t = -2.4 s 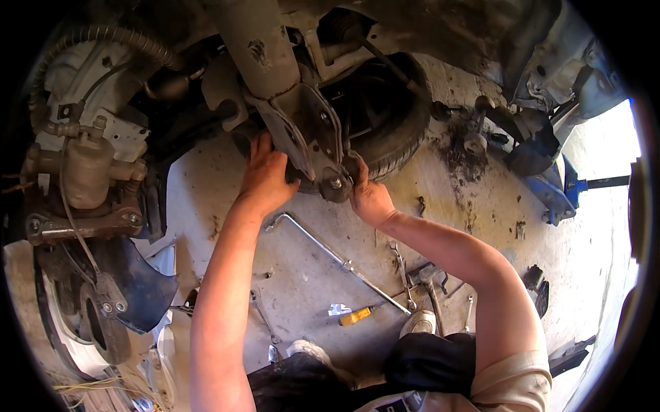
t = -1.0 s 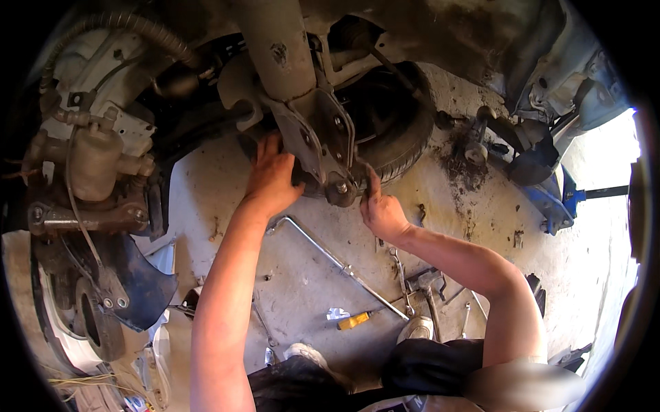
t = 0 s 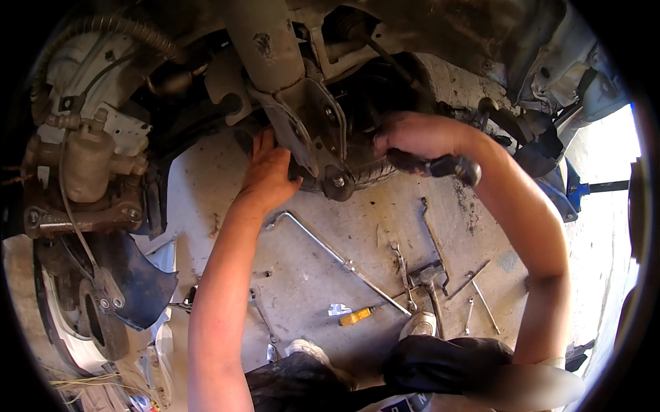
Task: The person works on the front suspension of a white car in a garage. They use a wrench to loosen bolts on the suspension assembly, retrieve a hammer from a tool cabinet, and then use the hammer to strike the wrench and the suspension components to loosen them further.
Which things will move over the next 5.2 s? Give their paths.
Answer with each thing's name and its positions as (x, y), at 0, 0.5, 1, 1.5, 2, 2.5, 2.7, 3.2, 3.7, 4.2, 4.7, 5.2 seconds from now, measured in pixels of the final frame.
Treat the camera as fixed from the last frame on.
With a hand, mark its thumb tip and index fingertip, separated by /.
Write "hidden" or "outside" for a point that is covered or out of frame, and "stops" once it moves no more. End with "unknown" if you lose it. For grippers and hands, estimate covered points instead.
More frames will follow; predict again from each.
dark offset ring wrench: (415, 164) (406, 176) (359, 181) (387, 199) (413, 166) (378, 199) (369, 193) (400, 209) (402, 211) (356, 183) (388, 209) (393, 205)
right hand: (374, 148)/(380, 160) (371, 156)/(377, 168) (360, 185)/(367, 147) (381, 190)/(386, 153) (378, 148)/(384, 159) (375, 199)/(380, 154) (372, 195)/(381, 152) (382, 182)/(383, 182) (377, 173)/(383, 165) (356, 192)/(372, 149) (381, 194)/(377, 172) (366, 171)/(376, 170)

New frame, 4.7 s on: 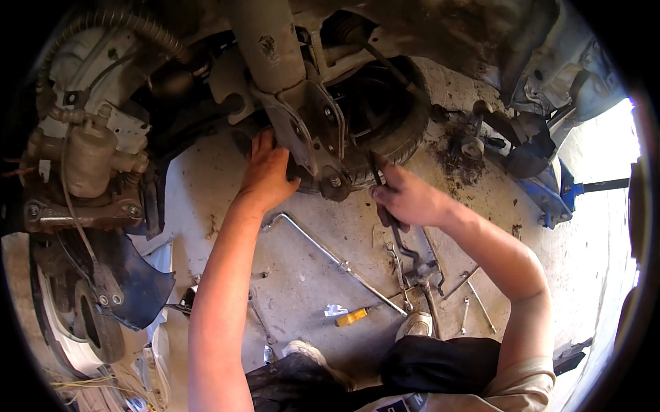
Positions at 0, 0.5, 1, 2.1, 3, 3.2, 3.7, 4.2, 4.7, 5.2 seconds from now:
dark offset ring wrench: (384, 210) (389, 206) (360, 189) (391, 209) (378, 202) (383, 212) (378, 214) (376, 210) (370, 187) (372, 267)
left hand: (295, 177)/(292, 139) (291, 178)/(285, 153) (293, 179)/(290, 143) (294, 178)/(290, 150) (294, 177)/(292, 137) (293, 178)/(292, 136) (293, 179)/(290, 143) (292, 179)/(290, 139) (290, 178)/(289, 137) (292, 179)/(291, 153)
right hand: (376, 195)/(373, 174) (361, 173)/(372, 172) (359, 186)/(376, 152) (368, 180)/(377, 183) (369, 202)/(373, 163) (375, 191)/(373, 180) (366, 192)/(376, 193) (366, 200)/(376, 175) (363, 190)/(379, 169) (361, 198)/(367, 196)

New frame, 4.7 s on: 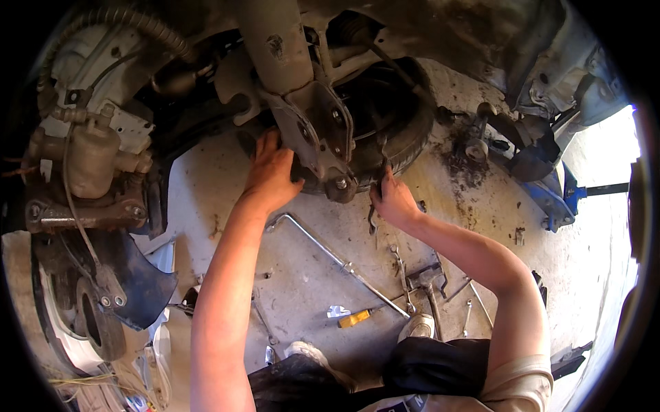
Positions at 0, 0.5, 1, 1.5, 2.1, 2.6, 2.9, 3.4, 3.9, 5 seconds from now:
dark offset ring wrench: (377, 188) (377, 269) stops
left hand: (297, 178)/(297, 137) (299, 179)/(299, 152) (300, 180)/(302, 151) (299, 178)/(297, 153) (304, 176)/(300, 151) (303, 177)/(299, 148) (300, 177)/(295, 157) (301, 178)/(301, 143) stops
right hand: (370, 191)/(386, 171) (368, 199)/(374, 197) (356, 149)/(353, 142) (354, 153)/(355, 142) (357, 150)/(353, 142) (361, 151)/(357, 135) (359, 149)/(359, 141) (349, 146)/(354, 147) (353, 136)/(350, 135) (346, 137)/(352, 142)

